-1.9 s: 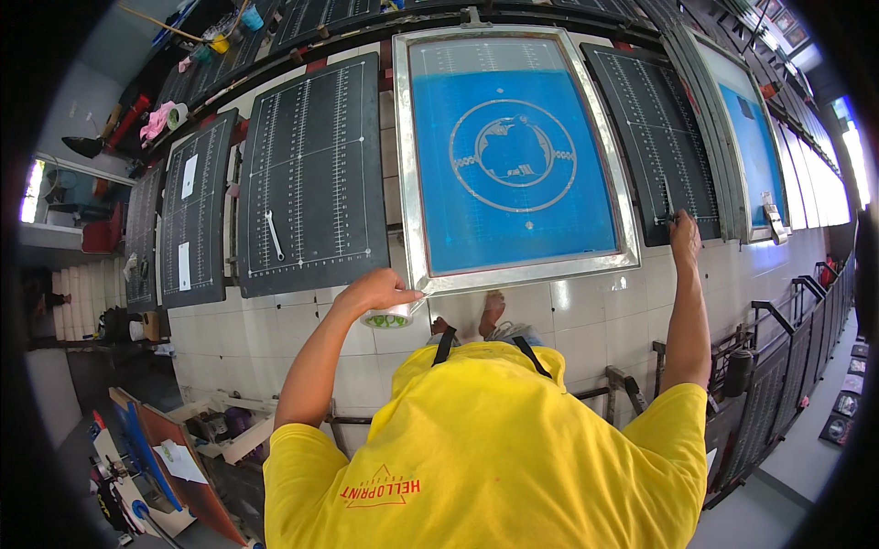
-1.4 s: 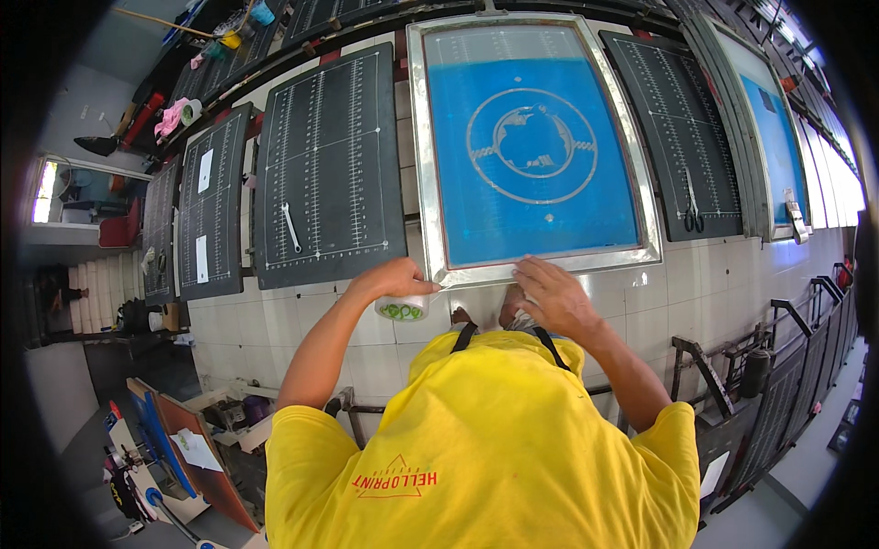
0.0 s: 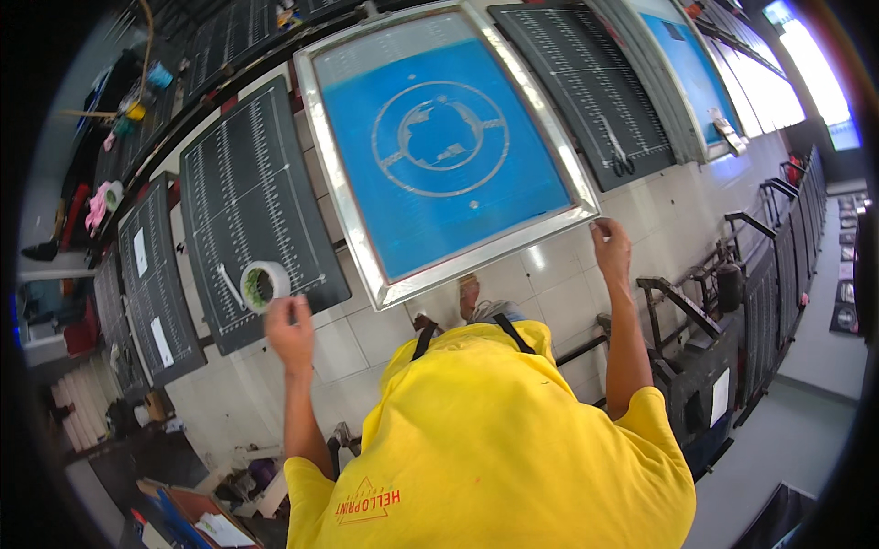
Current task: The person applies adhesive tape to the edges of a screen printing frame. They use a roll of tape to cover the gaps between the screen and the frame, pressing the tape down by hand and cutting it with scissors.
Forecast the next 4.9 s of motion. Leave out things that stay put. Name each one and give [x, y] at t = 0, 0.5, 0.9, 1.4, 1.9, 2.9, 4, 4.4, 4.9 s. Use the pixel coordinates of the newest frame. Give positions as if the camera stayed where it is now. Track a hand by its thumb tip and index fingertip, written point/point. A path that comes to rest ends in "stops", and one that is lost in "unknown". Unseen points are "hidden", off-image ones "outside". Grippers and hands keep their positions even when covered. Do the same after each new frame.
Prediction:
clear adhesive tape strip: [488, 261] [493, 266] [495, 265] [496, 264] [503, 275] [493, 257] [487, 247] stops
left hand: [306, 297]/[300, 305] [396, 312]/[406, 315] [396, 311]/[401, 312] [397, 310]/[400, 314] [399, 309]/[404, 312] [383, 303]/[379, 289] [385, 286]/[379, 297] [380, 278]/[374, 287] [386, 282]/[376, 283]
right hand: [596, 227]/[599, 223] [588, 223]/[594, 221] [591, 220]/[595, 217] [598, 204]/[602, 199] [623, 235]/[634, 237] [608, 204]/[608, 203] [581, 205]/[586, 207] [589, 203]/[594, 203] [581, 205]/[586, 203]

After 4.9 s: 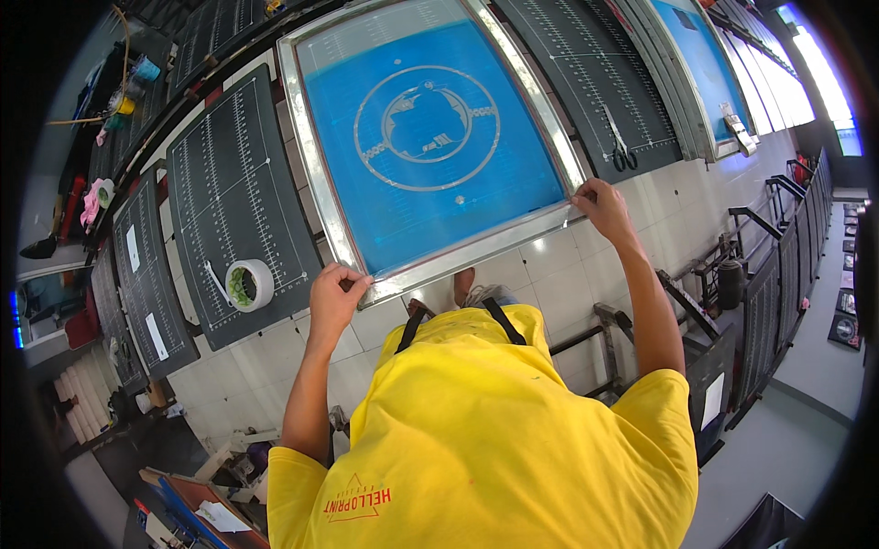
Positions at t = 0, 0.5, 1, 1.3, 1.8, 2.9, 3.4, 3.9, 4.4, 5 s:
left hand: [368, 280]/[358, 281] [373, 278]/[364, 281] [374, 276]/[366, 278] [375, 275]/[366, 277] [375, 275]/[366, 276] [375, 274]/[367, 276] [376, 275]/[367, 275] [373, 276]/[362, 267] [385, 251]/[367, 244] [481, 235]/[492, 173]
right hand: [576, 200]/[582, 197] [572, 196]/[577, 192] [571, 195]/[575, 190] [569, 195]/[574, 190] [568, 195]/[572, 190] [568, 195]/[572, 190] [568, 195]/[571, 188] [570, 194]/[568, 182] [579, 200]/[580, 194] [519, 265]/[512, 247]

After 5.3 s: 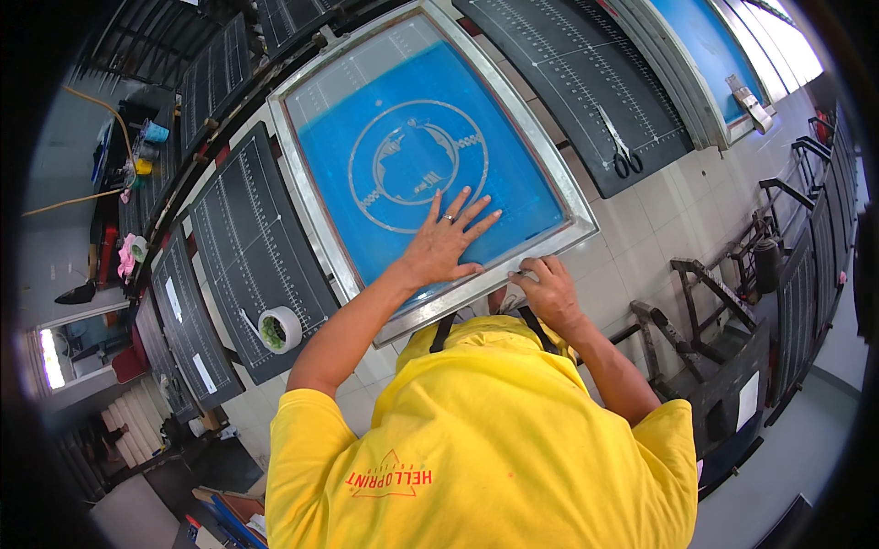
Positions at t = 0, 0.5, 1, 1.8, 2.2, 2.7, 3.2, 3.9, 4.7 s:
left hand: [481, 274]/[498, 214] [412, 311]/[442, 255] [386, 327]/[442, 280] [396, 317]/[444, 285] [385, 317]/[441, 292] [418, 293]/[453, 291] [405, 313]/[448, 298] [394, 318]/[449, 290] [525, 240]/[554, 233]

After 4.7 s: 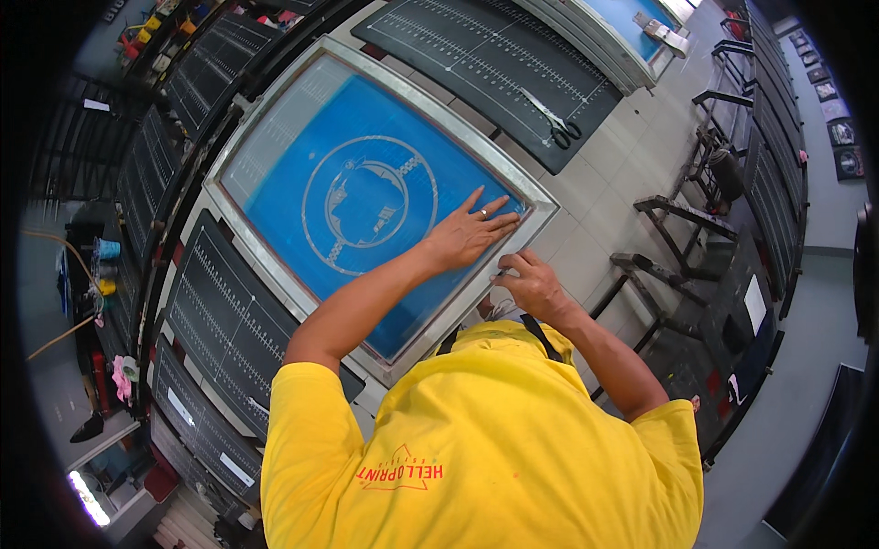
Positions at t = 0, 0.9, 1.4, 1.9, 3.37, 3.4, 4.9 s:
left hand: [493, 241]/[517, 223] [500, 219]/[520, 203] [513, 208]/[501, 186] [485, 214]/[482, 214] [467, 308]/[463, 285] [459, 323]/[452, 297] [418, 363]/[354, 360]
right hand: [510, 285]/[497, 279] [508, 283]/[494, 280] [505, 283]/[491, 281] [506, 283]/[492, 281] [506, 284]/[495, 281] [505, 284]/[495, 281] [412, 363]/[383, 352]

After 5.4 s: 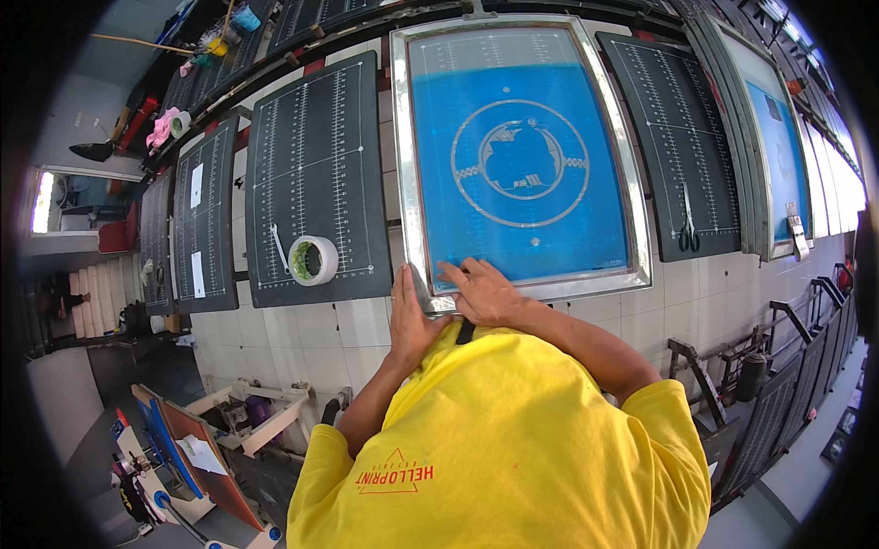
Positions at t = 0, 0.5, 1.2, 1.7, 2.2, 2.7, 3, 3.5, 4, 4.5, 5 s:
blue screen printing frame with circular design: [519, 161] [520, 162] [514, 164] outside [496, 9] [493, 96] [491, 117] [491, 125] stops
left hand: [451, 316]/[404, 266] [443, 297]/[398, 254] [405, 237]/[397, 233] [224, 114]/[207, 98] [195, 125]/[188, 112] [300, 191]/[319, 183] [311, 183]/[315, 179] [323, 176]/[330, 177] [338, 174]/[340, 177] [356, 178]/[341, 175] [323, 250]/[307, 235]
right hand: [460, 299]/[444, 266] [585, 227]/[593, 204] [643, 208]/[634, 220] [721, 153]/[698, 135] [675, 163]/[655, 142] [576, 203]/[563, 197] [550, 214]/[541, 207] [532, 206]/[526, 203] [529, 210]/[517, 216] [531, 218]/[521, 242] [522, 235]/[515, 252]

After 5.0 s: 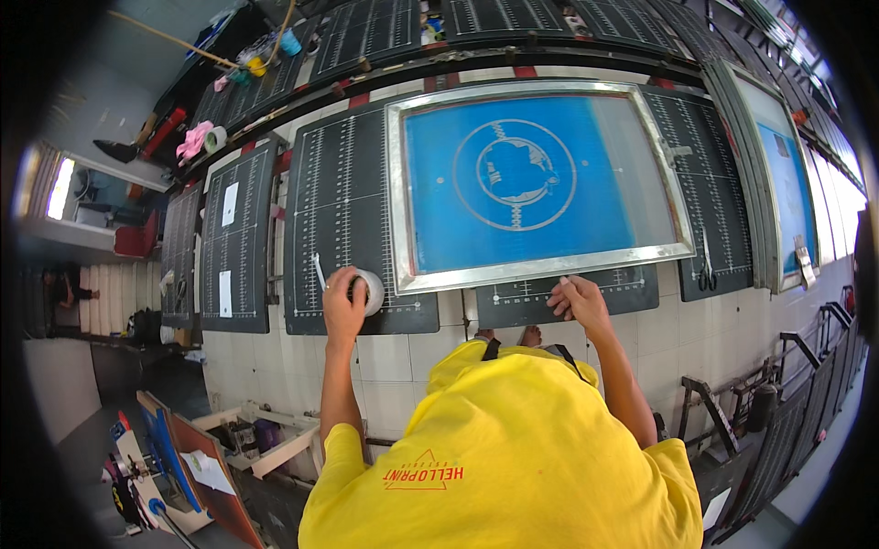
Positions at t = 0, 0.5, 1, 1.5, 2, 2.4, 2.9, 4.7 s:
clear tape roll with green core: [363, 292] [373, 296] [446, 311] [436, 341] [387, 290] [336, 417] [307, 332] [228, 301]
clear adhesive tape strip: hidden hidden hidden [545, 313] [555, 265] [714, 441] [684, 419] [588, 245]
left hand: [369, 283]/[353, 267] [392, 323]/[379, 313] [464, 351]/[443, 331] [452, 363]/[435, 337] [406, 298]/[387, 287] [362, 440]/[317, 447] [241, 341]/[215, 326] [328, 349]/[303, 351]
right hand: [562, 279]/[554, 294] [458, 301]/[452, 284] [478, 321]/[479, 310] [615, 284]/[617, 282] [702, 244]/[703, 243] [820, 279]/[819, 277] [774, 204]/[777, 200] [784, 182]/[778, 170]

